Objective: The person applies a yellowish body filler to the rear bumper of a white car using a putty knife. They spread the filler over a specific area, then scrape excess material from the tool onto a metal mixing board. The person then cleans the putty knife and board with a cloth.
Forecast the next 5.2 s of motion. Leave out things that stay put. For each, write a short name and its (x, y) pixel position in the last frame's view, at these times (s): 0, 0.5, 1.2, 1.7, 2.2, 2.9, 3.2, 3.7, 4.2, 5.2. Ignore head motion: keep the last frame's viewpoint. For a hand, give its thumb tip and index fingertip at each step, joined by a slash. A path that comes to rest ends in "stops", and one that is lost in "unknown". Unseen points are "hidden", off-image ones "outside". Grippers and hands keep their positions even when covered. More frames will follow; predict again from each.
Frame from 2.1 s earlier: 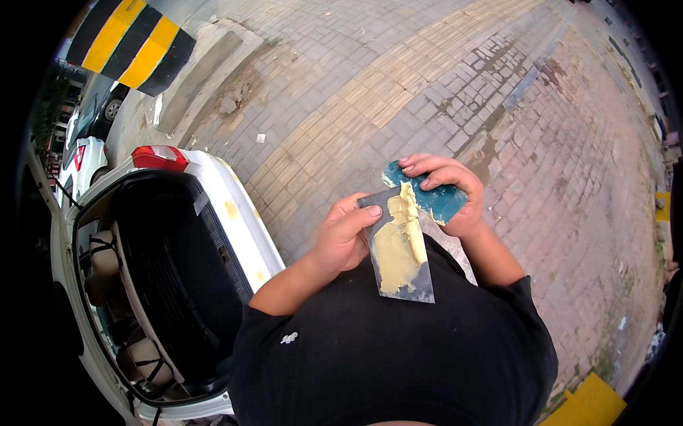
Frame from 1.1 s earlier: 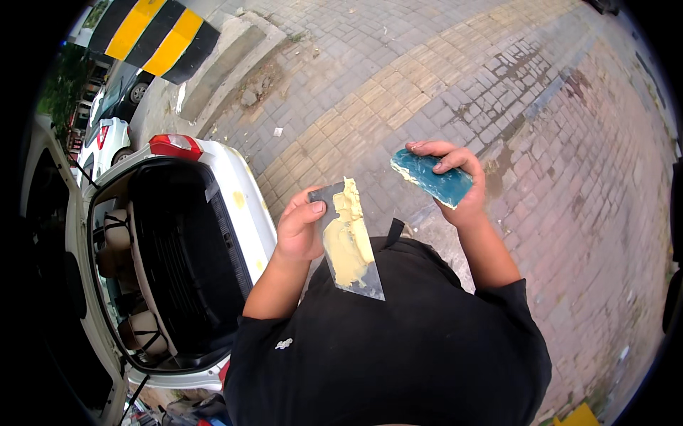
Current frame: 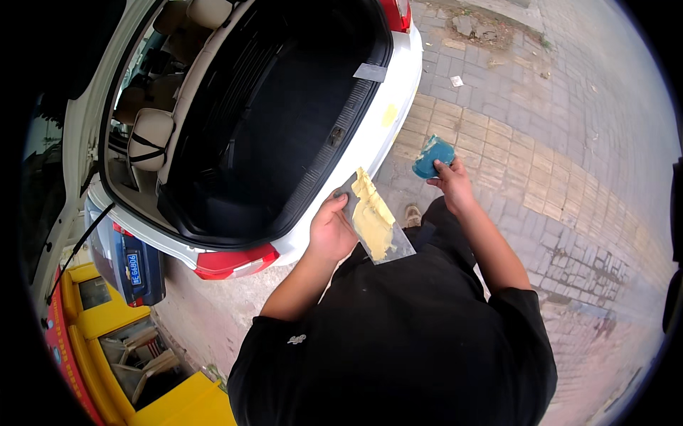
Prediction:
teal plastic spreader: (433, 158) (365, 119) (351, 110) stops
steel mixing plate with filler smear: (372, 219) (327, 174) (351, 161) (356, 171) (392, 180) (366, 139) (365, 150) (387, 154) (429, 232) (426, 258)
mottled steel scraper: (370, 72) (370, 72) (374, 79) (352, 74) (379, 89) (356, 80) (351, 92) (368, 118) (387, 172) (433, 239)
left hand: (341, 198)/(360, 181) (295, 175)/(305, 161) (320, 176)/(325, 166) (347, 200)/(338, 191) (416, 226)/(388, 216) (395, 157)/(363, 153) (396, 157)/(367, 155) (411, 143)/(401, 143) (429, 259)/(428, 246) (438, 254)/(433, 255)
right hand: (436, 160)/(435, 156) (371, 127)/(369, 125) (383, 84)/(385, 68) (360, 75)/(354, 76) (377, 98)/(361, 105) (351, 96)/(349, 103) (348, 109)/(341, 117) (362, 128)/(352, 138) (379, 163)/(364, 175) (425, 216)/(425, 217)

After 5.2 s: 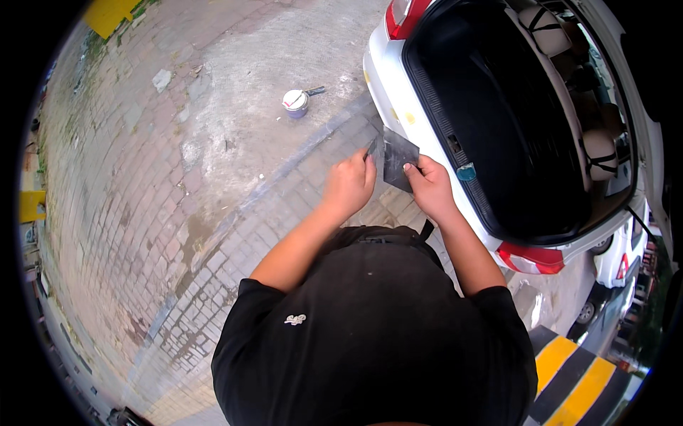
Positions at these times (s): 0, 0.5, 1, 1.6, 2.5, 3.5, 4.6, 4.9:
steel mixing plate with filler smear: (370, 149) (369, 187) (471, 245) (515, 275) (524, 275) (526, 257) (501, 207) (491, 189)
mottled steel scraper: (400, 161) (432, 175) (497, 237) (529, 266) (535, 269) (531, 250) (507, 224) (492, 232)
left hand: (369, 161)/(366, 156) (364, 170)/(366, 162) (477, 243)/(478, 229) (520, 273)/(520, 261) (528, 273)/(529, 264) (529, 256)/(529, 249) (505, 212)/(503, 205) (497, 192)/(494, 182)
right hand: (404, 168)/(401, 168) (437, 178)/(439, 164) (488, 239)/(492, 224) (525, 269)/(524, 254) (534, 270)/(533, 258) (528, 250)/(527, 240) (505, 217)/(507, 210) (487, 230)/(496, 229)

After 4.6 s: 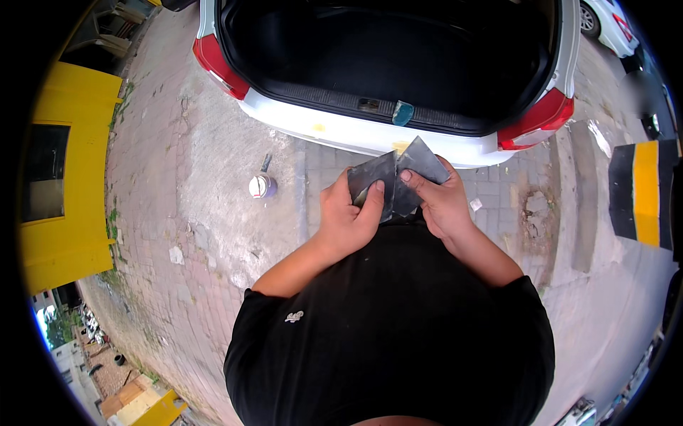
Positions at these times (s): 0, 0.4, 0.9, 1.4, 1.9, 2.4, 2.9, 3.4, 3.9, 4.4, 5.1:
steel mixing plate with filler smear: (372, 186) (357, 174) (353, 183) (379, 181) (403, 178) (406, 187) (459, 225) (466, 217) (426, 173) (471, 221) (419, 195)
mottled steel scraper: (419, 173) (438, 171) (484, 188) (520, 202) (467, 202) (464, 223) (493, 228) (466, 180) (491, 188) (490, 179) (472, 203)
left hand: (382, 186)/(376, 179) (362, 171)/(356, 162) (354, 176)/(349, 167) (378, 170)/(377, 156) (406, 165)/(402, 151) (420, 184)/(415, 166) (467, 225)/(470, 210) (466, 212)/(470, 197) (439, 171)/(436, 161) (471, 229)/(468, 215) (424, 182)/(428, 164)
right hand: (405, 175)/(412, 154) (430, 177)/(442, 164) (454, 269)/(452, 271) (534, 193)/(530, 193) (467, 230)/(472, 186) (456, 263)/(449, 184) (474, 268)/(435, 191) (476, 264)/(446, 162) (476, 254)/(473, 134) (542, 233)/(453, 134) (496, 238)/(442, 156)

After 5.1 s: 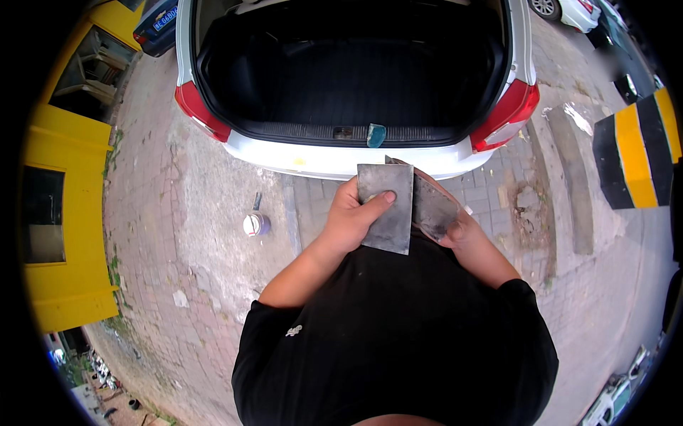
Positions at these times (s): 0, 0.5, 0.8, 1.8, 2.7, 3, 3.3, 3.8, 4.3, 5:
steel mixing plate with filler smear: (385, 207) (364, 193) (417, 229) (425, 230) (429, 191) (430, 211) (440, 216) (453, 204) (446, 178) (450, 217)
mottled steel scraper: (432, 203) (422, 218) (397, 194) (393, 185) (354, 170) (363, 175) (387, 178) (394, 173) (421, 208) (407, 183)
left hand: (387, 193)/(390, 177) (369, 183)/(365, 171) (415, 221)/(415, 206) (428, 227)/(431, 211) (331, 176)/(348, 166) (366, 175)/(364, 160) (393, 179)/(395, 165) (397, 176)/(399, 165) (423, 213)/(424, 200) (412, 185)/(415, 173)
right hand: (458, 231)/(401, 166) (424, 265)/(403, 184) (426, 275)/(400, 188) (438, 263)/(395, 173) (443, 198)/(423, 181) (435, 236)/(415, 190) (429, 260)/(429, 180) (447, 246)/(433, 161) (502, 205)/(418, 146) (433, 264)/(408, 179)

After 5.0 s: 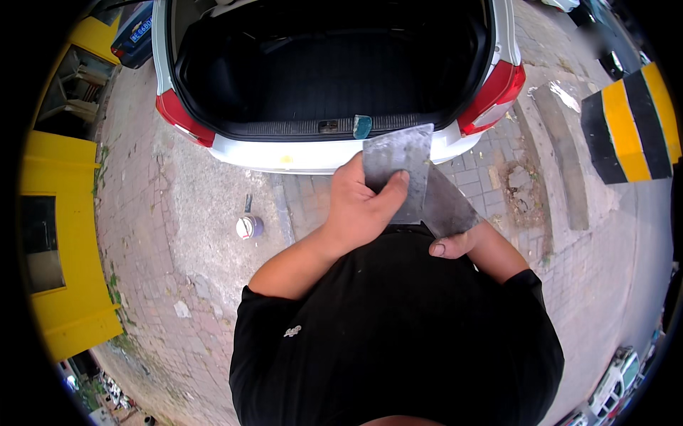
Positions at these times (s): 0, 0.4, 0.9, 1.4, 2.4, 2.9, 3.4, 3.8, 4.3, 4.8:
steel mixing plate with filler smear: (446, 204) (397, 175) (422, 192) (427, 207) (399, 179) (450, 217) (438, 215) (379, 185) (335, 171) (405, 194)
mottled steel scraper: (398, 173) (442, 204) (359, 177) (365, 171) (441, 217) (425, 197) (392, 165) (409, 168) (425, 181) (432, 214)
left hand: (404, 174)/(406, 162) (436, 210)/(439, 194) (358, 171)/(363, 152) (368, 172)/(364, 158) (439, 227)/(443, 203) (426, 204)/(427, 182) (381, 163)/(386, 144) (412, 196)/(401, 223) (336, 176)/(340, 163) (405, 211)/(410, 202)
right hand: (433, 254)/(399, 168) (444, 252)/(400, 204) (433, 196)/(418, 163) (460, 238)/(395, 164) (447, 251)/(393, 163) (457, 255)/(398, 176) (439, 240)/(401, 156) (422, 186)/(400, 168) (428, 202)/(410, 171) (406, 245)/(390, 192)

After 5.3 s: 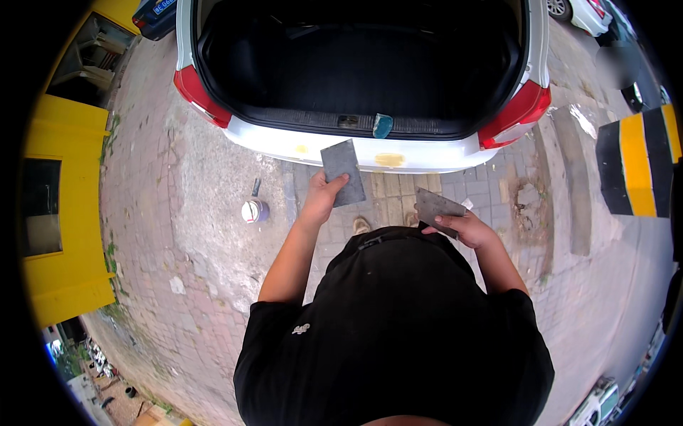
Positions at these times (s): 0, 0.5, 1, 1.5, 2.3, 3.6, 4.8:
teal plastic spreader: (382, 126) (382, 126) (382, 126) (382, 126) (376, 127) (299, 170) (273, 169)
steel mixing plate with filler smear: (343, 173) (301, 257) (295, 253) (286, 248) (289, 241) (284, 191) (290, 218)
mottled steel scraper: (440, 212) (440, 210) (427, 172) (415, 135) (413, 128) stops
left hand: (346, 178)/(348, 173) (300, 255)/(304, 255) (321, 283)/(323, 284) (287, 249)/(287, 243) (291, 241)/(289, 237) (286, 196)/(287, 183) (286, 234)/(291, 224)
right hand: (436, 221)/(425, 207) (440, 216)/(440, 209) (432, 172)/(431, 174) (416, 147)/(420, 146) (378, 142)/(385, 124) (320, 220)/(300, 176) (318, 177)/(279, 152)

